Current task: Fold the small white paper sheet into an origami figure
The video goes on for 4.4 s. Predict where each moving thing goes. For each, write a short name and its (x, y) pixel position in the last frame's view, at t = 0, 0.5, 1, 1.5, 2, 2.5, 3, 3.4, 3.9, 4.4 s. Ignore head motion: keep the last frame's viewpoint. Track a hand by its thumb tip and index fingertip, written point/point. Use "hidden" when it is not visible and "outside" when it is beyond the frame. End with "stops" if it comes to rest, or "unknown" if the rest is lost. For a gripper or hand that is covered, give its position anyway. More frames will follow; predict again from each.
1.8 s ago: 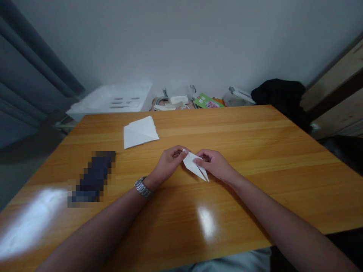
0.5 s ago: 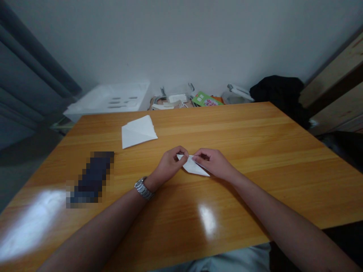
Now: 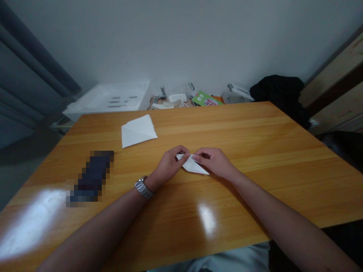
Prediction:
small folded white paper: (193, 164) (193, 165) (195, 158) (195, 156) (196, 157) (197, 153) (195, 158) (191, 153) (191, 152) (190, 149)
left hand: (189, 154)/(188, 156) (191, 156)/(189, 157) (188, 150)/(186, 153) (183, 145)/(187, 148) (187, 149)/(186, 153) (185, 147)/(186, 153) (189, 154)/(189, 155) (185, 149)/(186, 151) (186, 149)/(186, 151) (185, 149)/(182, 150)
right hand: (193, 157)/(192, 160) (193, 158)/(192, 161) (197, 152)/(196, 155) (198, 150)/(198, 154) (198, 151)/(197, 154) (200, 148)/(199, 150) (198, 152)/(197, 154) (202, 147)/(201, 150) (204, 145)/(204, 149) (205, 141)/(203, 141)

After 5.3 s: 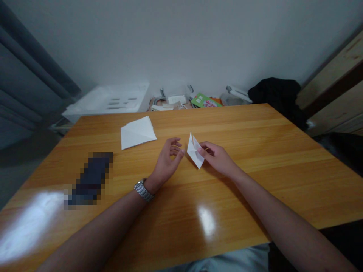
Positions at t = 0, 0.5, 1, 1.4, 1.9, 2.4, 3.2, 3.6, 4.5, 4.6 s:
small folded white paper: (195, 151) (196, 163) (195, 160) (191, 156) (192, 159) (192, 159) (191, 157) (191, 158) (191, 161) (192, 162)
left hand: (184, 150)/(180, 141) (189, 156)/(190, 151) (186, 156)/(189, 154) (183, 152)/(184, 151) (189, 157)/(191, 152) (187, 157)/(191, 153) (184, 155)/(189, 152) (188, 154)/(188, 151) (190, 155)/(188, 158) (190, 154)/(188, 159)
right hand: (198, 150)/(195, 149) (194, 159)/(190, 156) (195, 157)/(193, 152) (197, 155)/(194, 149) (197, 155)/(193, 153) (199, 156)/(194, 153) (196, 152)/(195, 150) (194, 156)/(194, 153) (193, 155)/(194, 156) (193, 156)/(195, 157)

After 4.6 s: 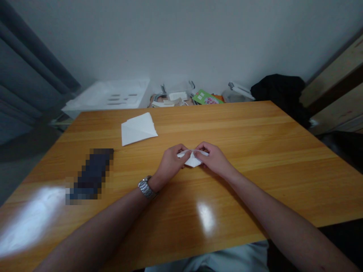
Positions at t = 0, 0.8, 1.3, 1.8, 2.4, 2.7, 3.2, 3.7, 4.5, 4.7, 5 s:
small folded white paper: (193, 159) (193, 159) (193, 157) (194, 154) (193, 151) (192, 150) (192, 153) (193, 157) stops
left hand: (191, 151)/(189, 156) (191, 152)/(191, 155) (191, 151)/(191, 153) (191, 150)/(195, 148) (190, 148)/(191, 147) (189, 148)/(188, 140) (193, 149)/(191, 151) (196, 154)/(191, 152) (196, 155)/(192, 150) stops
right hand: (194, 153)/(196, 154) (196, 153)/(197, 154) (197, 152)/(197, 153) (199, 149)/(198, 148) (198, 148)/(198, 144) (199, 149)/(198, 144) (197, 151)/(197, 145) (197, 151)/(197, 147) (199, 145)/(200, 144) stops

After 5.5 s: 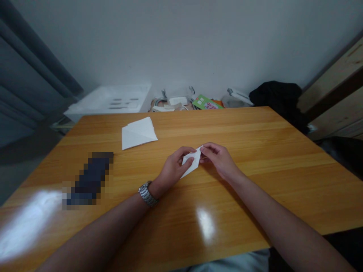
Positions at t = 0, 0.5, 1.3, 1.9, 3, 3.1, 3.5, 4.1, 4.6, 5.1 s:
small folded white paper: (192, 161) (192, 164) (192, 168) (192, 168) (194, 171) (196, 173) (193, 172) (191, 171) (193, 160) (191, 158)
left hand: (193, 159)/(195, 152) (194, 161)/(195, 157) (195, 158)/(192, 160) (195, 157)/(190, 160) (197, 160)/(195, 161) (198, 162)/(196, 162) (198, 161)/(195, 162) (198, 162)/(196, 163) (196, 160)/(194, 157) (193, 156)/(190, 155)
right hand: (200, 149)/(200, 151) (199, 149)/(199, 152) (197, 153)/(197, 154) (198, 151)/(194, 153) (198, 153)/(198, 157) (197, 153)/(198, 157) (196, 156)/(195, 157) (198, 152)/(196, 158) (201, 148)/(200, 151) (199, 152)/(199, 157)

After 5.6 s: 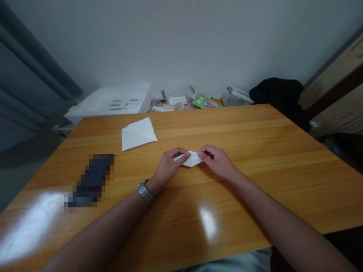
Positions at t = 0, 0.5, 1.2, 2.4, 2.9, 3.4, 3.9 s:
left hand: (191, 154)/(190, 157) (190, 153)/(191, 155) (185, 149)/(187, 141) (185, 149)/(186, 150) (187, 151)/(186, 155) (189, 153)/(187, 154) (194, 166)/(196, 158)
right hand: (198, 153)/(198, 158) (199, 152)/(198, 157) (199, 151)/(199, 154) (201, 150)/(200, 153) (200, 151)/(200, 155) (201, 148)/(203, 156) (204, 149)/(206, 154)

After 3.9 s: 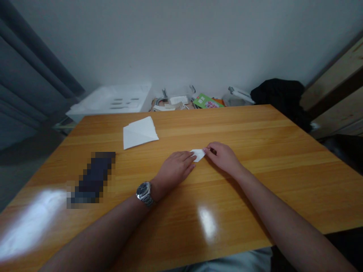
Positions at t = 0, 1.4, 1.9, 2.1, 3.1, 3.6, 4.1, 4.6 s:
left hand: (195, 166)/(197, 157) (192, 169)/(191, 152) (193, 170)/(194, 156) (194, 171)/(193, 157) (194, 171)/(195, 155) (192, 167)/(193, 158) stops
right hand: (205, 148)/(206, 153) (192, 161)/(192, 146) (192, 160)/(192, 147) (192, 158)/(191, 143) (201, 154)/(200, 141) (200, 158)/(192, 154) (197, 161)/(192, 162) (194, 161)/(193, 163)

